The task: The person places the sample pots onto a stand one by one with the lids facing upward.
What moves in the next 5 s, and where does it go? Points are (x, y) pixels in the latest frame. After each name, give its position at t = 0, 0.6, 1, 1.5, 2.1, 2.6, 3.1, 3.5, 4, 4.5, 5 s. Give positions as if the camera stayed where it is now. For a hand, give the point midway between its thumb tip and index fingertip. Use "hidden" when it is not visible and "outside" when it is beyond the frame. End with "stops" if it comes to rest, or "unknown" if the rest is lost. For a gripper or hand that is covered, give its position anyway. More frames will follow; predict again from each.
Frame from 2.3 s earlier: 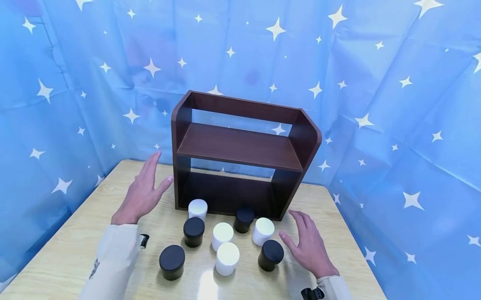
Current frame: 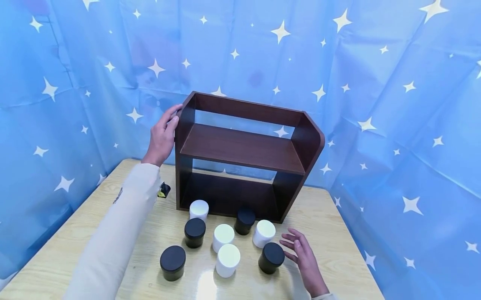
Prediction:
right hand: (298, 234) (294, 240) (289, 246) (280, 254) (278, 257) stops

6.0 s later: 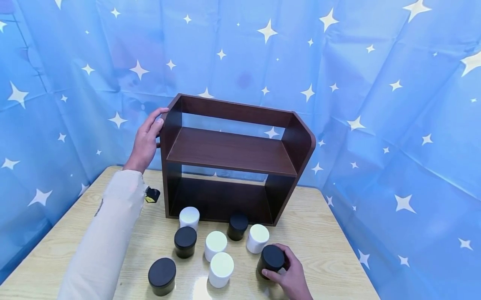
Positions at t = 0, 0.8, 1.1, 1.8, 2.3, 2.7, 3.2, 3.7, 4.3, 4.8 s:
black sample pot: (271, 260) (273, 257) (273, 256) (273, 252) (275, 248) (276, 246) (276, 243) (277, 241) (275, 235) (275, 232)
right hand: (273, 258) (274, 254) (274, 253) (275, 249) (277, 245) (278, 242) (278, 239) (279, 236) (278, 231) (278, 228)

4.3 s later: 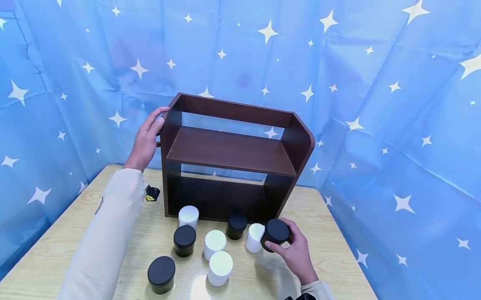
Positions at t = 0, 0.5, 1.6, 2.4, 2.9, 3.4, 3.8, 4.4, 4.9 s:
black sample pot: (275, 235) (275, 232) (275, 227) (274, 220) (274, 217) (273, 215) (274, 212) (275, 202) (274, 199)
right hand: (277, 230) (277, 228) (277, 223) (276, 216) (275, 213) (275, 211) (275, 209) (276, 199) (276, 195)

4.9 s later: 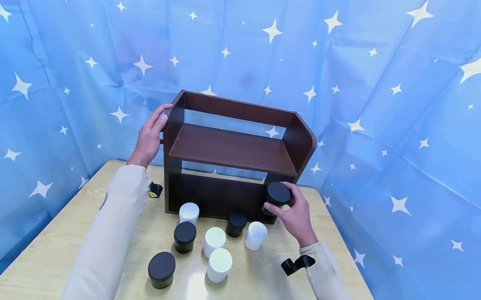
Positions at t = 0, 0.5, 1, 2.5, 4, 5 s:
black sample pot: (276, 198) (275, 191) (279, 186) (281, 168) (280, 155) (278, 151)
right hand: (278, 194) (278, 186) (281, 181) (286, 163) (286, 149) (285, 145)

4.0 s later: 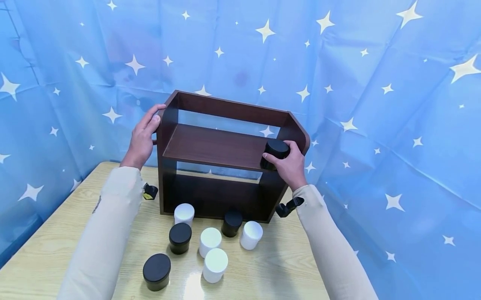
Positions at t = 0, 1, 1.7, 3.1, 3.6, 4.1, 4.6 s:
black sample pot: (274, 154) (272, 151) (271, 147) (269, 141) stops
right hand: (279, 149) (279, 145) (278, 141) (277, 136) (277, 135) (278, 129) (279, 122)

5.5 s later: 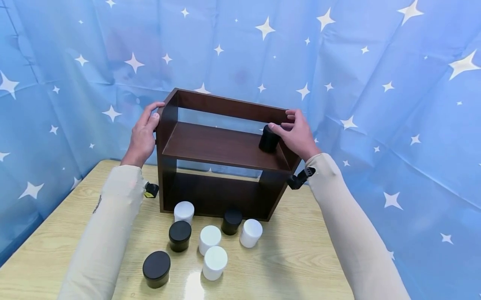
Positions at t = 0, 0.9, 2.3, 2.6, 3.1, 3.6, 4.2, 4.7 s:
right hand: (284, 118) (277, 142) (265, 198) (261, 208) (258, 215) (255, 219) (254, 223) (253, 226)

